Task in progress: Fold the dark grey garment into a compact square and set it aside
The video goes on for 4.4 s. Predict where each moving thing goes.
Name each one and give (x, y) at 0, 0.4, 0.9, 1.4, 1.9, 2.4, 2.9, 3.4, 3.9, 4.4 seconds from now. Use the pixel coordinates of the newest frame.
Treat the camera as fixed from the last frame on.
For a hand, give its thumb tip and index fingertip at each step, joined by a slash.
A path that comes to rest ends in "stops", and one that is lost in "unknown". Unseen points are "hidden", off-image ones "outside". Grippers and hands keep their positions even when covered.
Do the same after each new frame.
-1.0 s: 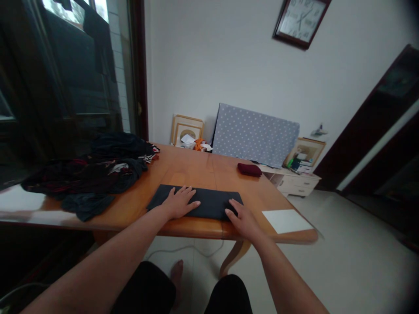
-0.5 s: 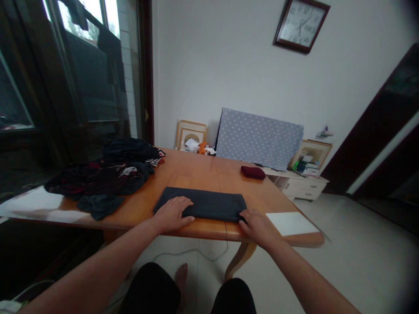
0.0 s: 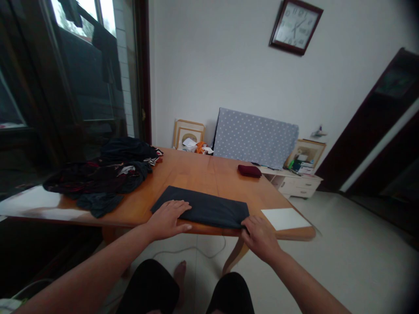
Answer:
dark grey garment: (202, 208) (203, 210) (205, 205) (212, 200) (210, 208) (212, 208) (212, 208) (214, 210) (207, 208) (207, 208)
left hand: (190, 226)/(192, 208) (194, 228)/(193, 209) (183, 214)/(186, 206) (174, 177)/(175, 176) (177, 186)/(173, 191) (183, 185)/(183, 185) (191, 190)/(191, 191) (205, 201)/(208, 198) (200, 202)/(201, 194) (192, 199)/(190, 190)
right hand: (245, 228)/(242, 226) (248, 237)/(241, 228) (254, 217)/(250, 215) (259, 192)/(256, 194) (247, 193)/(246, 196) (248, 193)/(247, 195) (246, 195)/(246, 197) (245, 198)/(247, 197) (229, 208)/(229, 203) (228, 206)/(233, 200)

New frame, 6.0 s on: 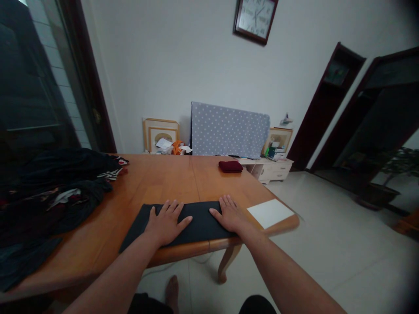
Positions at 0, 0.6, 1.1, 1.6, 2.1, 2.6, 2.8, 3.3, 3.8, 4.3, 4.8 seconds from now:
left hand: (190, 219)/(184, 205) (188, 219)/(183, 205) (190, 220)/(184, 206) (179, 220)/(172, 206) (157, 223)/(147, 209) (201, 214)/(201, 203) (207, 222)/(205, 210) (211, 227)/(204, 209) stops
right hand: (212, 210)/(221, 199) (187, 216)/(197, 200) (215, 213)/(224, 201) (218, 213)/(225, 202) (216, 216)/(224, 204) (216, 217)/(224, 204) (217, 218)/(224, 205) (217, 215)/(224, 204) (207, 215)/(212, 203) (214, 214)/(220, 202) (237, 204)/(238, 211)

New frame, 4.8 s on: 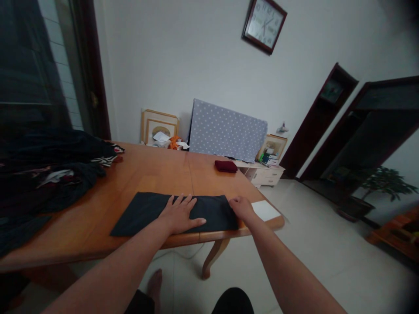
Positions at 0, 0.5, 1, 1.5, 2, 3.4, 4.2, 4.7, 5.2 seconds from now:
dark grey garment: (182, 214) (180, 214) (181, 213) (181, 214) (169, 214) (163, 217) stops
right hand: (229, 200)/(229, 207) (221, 209)/(225, 206) (222, 202)/(221, 202) (221, 204)/(219, 205) (202, 199)/(200, 192) (194, 201)/(193, 198) (175, 208)/(177, 199) (171, 207)/(179, 206) (172, 209)/(179, 209)

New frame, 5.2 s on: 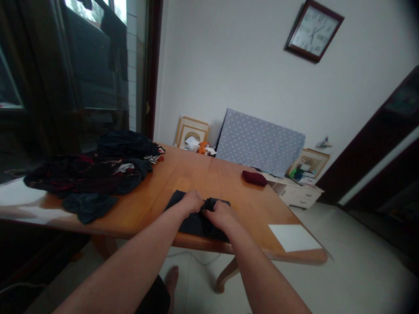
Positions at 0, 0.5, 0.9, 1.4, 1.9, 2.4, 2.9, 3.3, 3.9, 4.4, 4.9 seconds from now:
left hand: (204, 206)/(203, 207) (204, 205)/(204, 205) (207, 202)/(209, 201) (213, 195)/(210, 197) (208, 201)/(209, 201) (208, 202)/(210, 203) (208, 201)/(212, 204) (205, 201)/(211, 203) (204, 234)/(220, 223) (203, 233)/(218, 222) (209, 234)/(216, 229)
right hand: (206, 211)/(212, 213) (219, 210)/(218, 213) (213, 208)/(212, 212) (214, 211)/(207, 209) (214, 222)/(212, 210) (230, 207)/(221, 204) (230, 205)/(225, 200) (214, 214)/(207, 205) (214, 212)/(207, 208) (216, 212)/(208, 206) (216, 214)/(208, 204)

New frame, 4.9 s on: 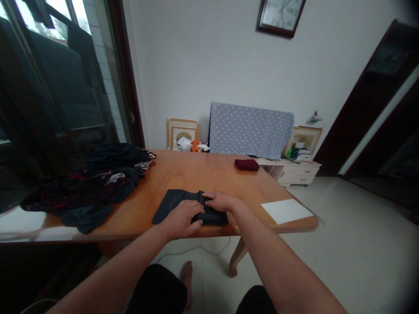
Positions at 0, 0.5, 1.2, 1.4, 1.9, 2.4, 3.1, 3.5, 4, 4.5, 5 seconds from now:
left hand: (200, 221)/(206, 216) (202, 212)/(206, 196) (205, 209)/(206, 199) (209, 219)/(207, 197) (207, 212)/(210, 202) (208, 215)/(210, 204) (205, 207)/(209, 204) (208, 221)/(210, 204) (208, 217)/(210, 204) (202, 214)/(210, 204) (201, 214)/(210, 204)
right hand: (208, 204)/(200, 196) (208, 204)/(198, 199) (234, 221)/(229, 217) (222, 235)/(216, 226) (213, 235)/(216, 218) (216, 238)/(225, 222) (229, 233)/(226, 229) (220, 221)/(222, 213) (225, 220)/(225, 216) (228, 221)/(227, 217) (230, 223)/(229, 219)

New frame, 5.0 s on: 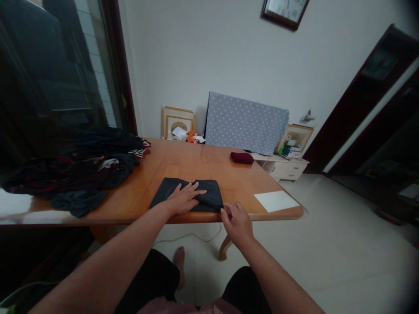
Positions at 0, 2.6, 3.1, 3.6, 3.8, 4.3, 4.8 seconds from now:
dark grey garment: (187, 195) (186, 195) (193, 191) (202, 193) (205, 194) (207, 195) (209, 198)
right hand: (226, 210)/(224, 207) (203, 205)/(199, 195) (203, 205)/(200, 194) (204, 204)/(202, 197) (205, 204)/(203, 199) (217, 206)/(212, 202) (225, 196)/(225, 191)

